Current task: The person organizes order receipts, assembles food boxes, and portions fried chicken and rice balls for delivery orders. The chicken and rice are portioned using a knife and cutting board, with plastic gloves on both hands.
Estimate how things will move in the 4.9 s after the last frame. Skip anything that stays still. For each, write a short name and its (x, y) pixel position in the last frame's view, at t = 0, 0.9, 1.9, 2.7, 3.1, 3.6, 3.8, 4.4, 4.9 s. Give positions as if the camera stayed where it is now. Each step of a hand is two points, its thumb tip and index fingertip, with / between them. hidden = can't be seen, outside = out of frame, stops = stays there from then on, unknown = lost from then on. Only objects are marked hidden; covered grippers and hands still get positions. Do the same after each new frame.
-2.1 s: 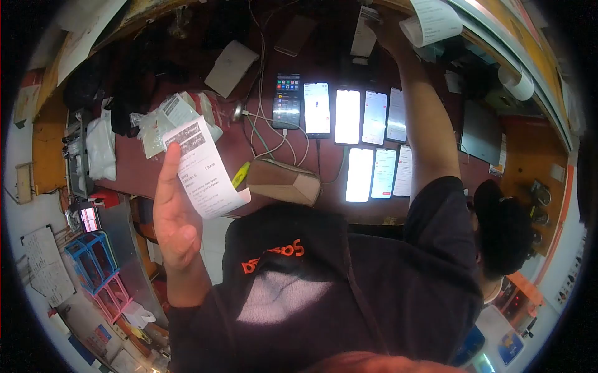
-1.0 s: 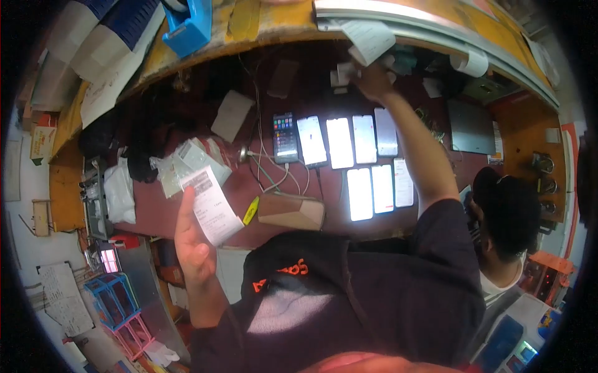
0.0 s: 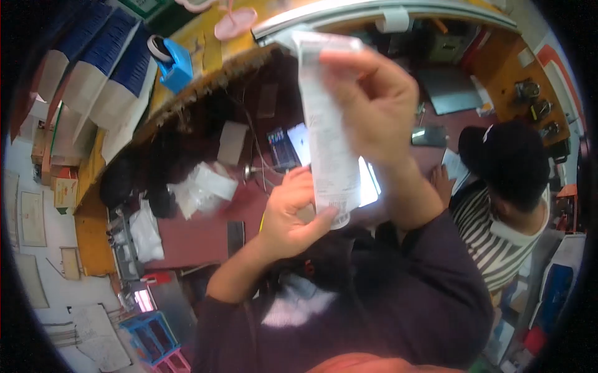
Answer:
white order receipt (Spicy Chicken): (267, 175) (312, 203) (234, 203) (216, 221) (214, 220) (209, 223) (214, 219) (267, 227) (209, 295)
long white receipt: (329, 131) (359, 86) (329, 34) (328, 34) (328, 34) (328, 34) (328, 34) (328, 34) hidden
short white order receipt (Katsu): hidden (309, 86) (309, 86) (309, 86) (307, 87) (311, 102) (313, 112) (266, 184) (202, 268)
left hand: (333, 211)/(336, 203) (304, 215)/(312, 199) (232, 213)/(230, 195) (219, 229)/(206, 213) (214, 230)/(201, 216) (207, 232)/(196, 214) (212, 227)/(199, 206) (261, 207)/(266, 205) (198, 286)/(198, 285)
right hand: (326, 80)/(319, 61) (362, 66)/(357, 38) (346, 40)/(328, 12) (320, 86)/(312, 73) (308, 90)/(309, 83) (318, 90)/(318, 85) (318, 115)/(313, 107) (271, 164)/(265, 135) (211, 241)/(206, 229)

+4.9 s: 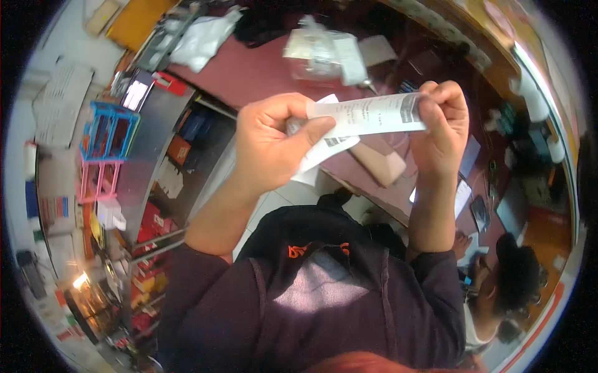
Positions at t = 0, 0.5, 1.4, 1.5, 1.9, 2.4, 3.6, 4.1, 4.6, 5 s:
white order receipt (Spicy Chicken): (325, 147) (129, 291) (101, 336) (103, 339) (105, 346) (90, 327) (82, 320) stops
short white order receipt (Katsu): (366, 115) (94, 294) (92, 330) (95, 331) (96, 315) (86, 302) (82, 323) stops
left hand: (326, 125)/(326, 123) (117, 308)/(107, 299) (100, 345)/(100, 343) (105, 346)/(101, 345) (107, 355)/(103, 351) (92, 331)/(88, 332) (85, 327)/(81, 325) (87, 330)/(83, 328) (108, 321)/(105, 317) (105, 318)/(104, 313)
right hand: (422, 109)/(433, 97) (86, 299)/(64, 274) (93, 331)/(89, 332) (96, 331)/(93, 332) (97, 317)/(92, 315) (86, 304)/(81, 301) (83, 325)/(80, 324) (85, 324)/(81, 323) (95, 320)/(99, 320) (109, 324)/(105, 320)

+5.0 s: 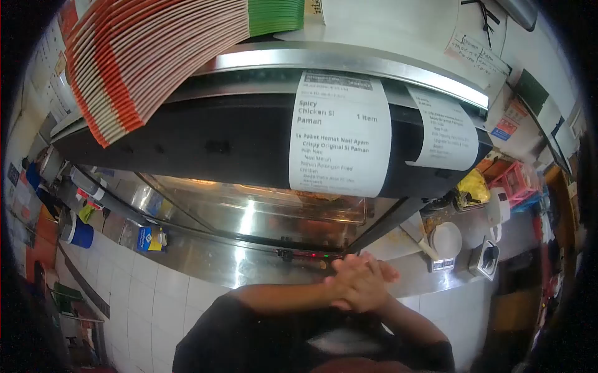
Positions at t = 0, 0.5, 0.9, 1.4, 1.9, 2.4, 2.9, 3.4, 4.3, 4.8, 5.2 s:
red and white food box: hidden hidden (536, 99) (536, 99) (556, 125) (568, 143) (553, 217) (543, 236) (544, 236) (528, 222) (524, 226)
left hand: (379, 288)/(396, 274) (461, 295)/(468, 300) (492, 320)/(484, 328) (570, 192)/(573, 184) (575, 175)/(574, 171) (571, 184)/(572, 176) (576, 206)/(575, 201) (560, 219)/(559, 216) (558, 220)/(558, 218) (542, 220)/(539, 216) (563, 194)/(567, 191)
right hand: (334, 303)/(331, 279) (461, 300)/(480, 289) (538, 306)/(548, 301) (576, 184)/(578, 180) (564, 150)/(562, 147) (577, 181)/(578, 180) (575, 228)/(575, 228) (570, 219)/(569, 213) (568, 222)/(566, 217) (556, 220)/(553, 215) (539, 218)/(538, 212)

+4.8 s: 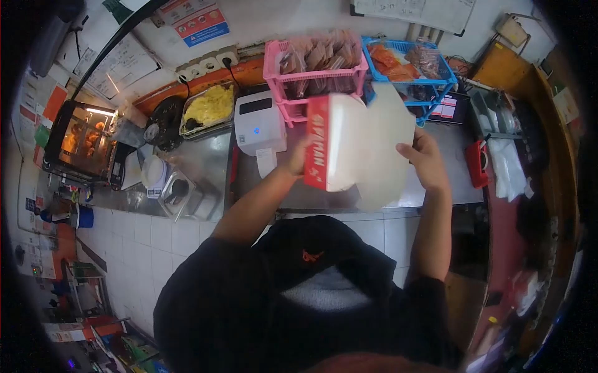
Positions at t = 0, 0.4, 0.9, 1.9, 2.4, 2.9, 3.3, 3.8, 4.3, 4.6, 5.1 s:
red and white food box: (355, 145) (381, 151) stops
orange and navy food box: outside outside outside (275, 151) (324, 150) (313, 155) stops
clear plastic glove: hidden hidden hidden hidden hidden hidden hidden hidden (105, 204) (105, 202) (97, 195)
left hand: (313, 136)/(329, 127) (182, 57)/(162, 47) (123, 17)/(122, 20) (164, 113)/(146, 102) (256, 253)/(260, 252) (197, 280)/(198, 276) (154, 291)/(157, 288) (112, 239)/(111, 240) (102, 209)/(104, 207) (108, 214)/(114, 213) (102, 213)/(107, 213)
right hand: (408, 139)/(400, 124) (390, 135)/(388, 121) outside (294, 184)/(293, 173) (301, 171)/(312, 158) (172, 225)/(173, 204) (140, 218)/(138, 206) (100, 205)/(99, 200) (108, 208)/(111, 207) (98, 198)/(101, 199) (90, 188)/(91, 187)

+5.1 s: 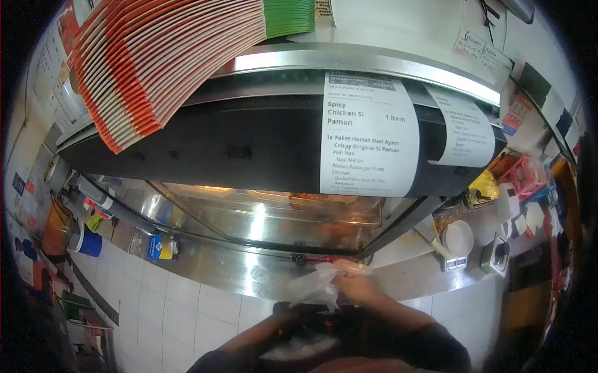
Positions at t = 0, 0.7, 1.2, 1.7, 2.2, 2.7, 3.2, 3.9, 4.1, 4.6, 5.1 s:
clear plastic glove: (315, 284) (305, 288) (215, 265) (192, 290) (182, 291) (205, 283) (197, 288) (197, 304) (212, 298) (256, 289) (262, 286)
left hand: (317, 319)/(324, 315) (287, 288)/(283, 290) (199, 265)/(203, 259) (179, 309)/(170, 284) (185, 305)/(179, 287) (192, 293)/(187, 281) (178, 302)/(174, 288) (169, 323)/(159, 302) (187, 311)/(187, 288) (259, 300)/(252, 298) (268, 295)/(262, 300)
right hand: (335, 274)/(331, 271) (304, 275)/(315, 273) (313, 310)/(307, 309) (291, 326)/(295, 324) (229, 291)/(219, 292) (254, 259)/(249, 266) (280, 303)/(281, 305) (280, 319)/(276, 313) (253, 301)/(244, 293) (276, 290)/(279, 289) (280, 285)/(278, 282)

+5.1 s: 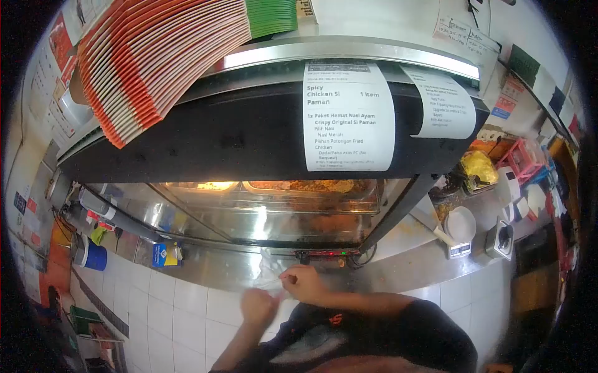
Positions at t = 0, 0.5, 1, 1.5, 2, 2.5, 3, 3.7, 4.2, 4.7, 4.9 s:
clear plastic glove: (266, 283) (276, 269) (255, 292) hidden hidden hidden hidden hidden hidden hidden hidden
gray cooler lid: (99, 206) (99, 206) (99, 206) (99, 206) (99, 206) (89, 193) (87, 186) (80, 178) (77, 174) (68, 166) (69, 157)
paper-wrapped rice ball: hidden hidden hidden hidden hidden hidden hidden hidden (129, 181) (119, 187) (87, 199)
left hand: (273, 291)/(268, 297) (252, 275)/(266, 264) (225, 294)/(234, 272) (189, 327)/(194, 283) (111, 317)/(102, 294) (103, 213)/(105, 208) (99, 213)/(101, 212) unknown
right hand: (284, 281)/(282, 277) (277, 302)/(278, 298) (284, 319)/(284, 315) (255, 314)/(253, 307) (143, 247)/(134, 239) (172, 258)/(168, 251) (95, 226)/(93, 224) unknown

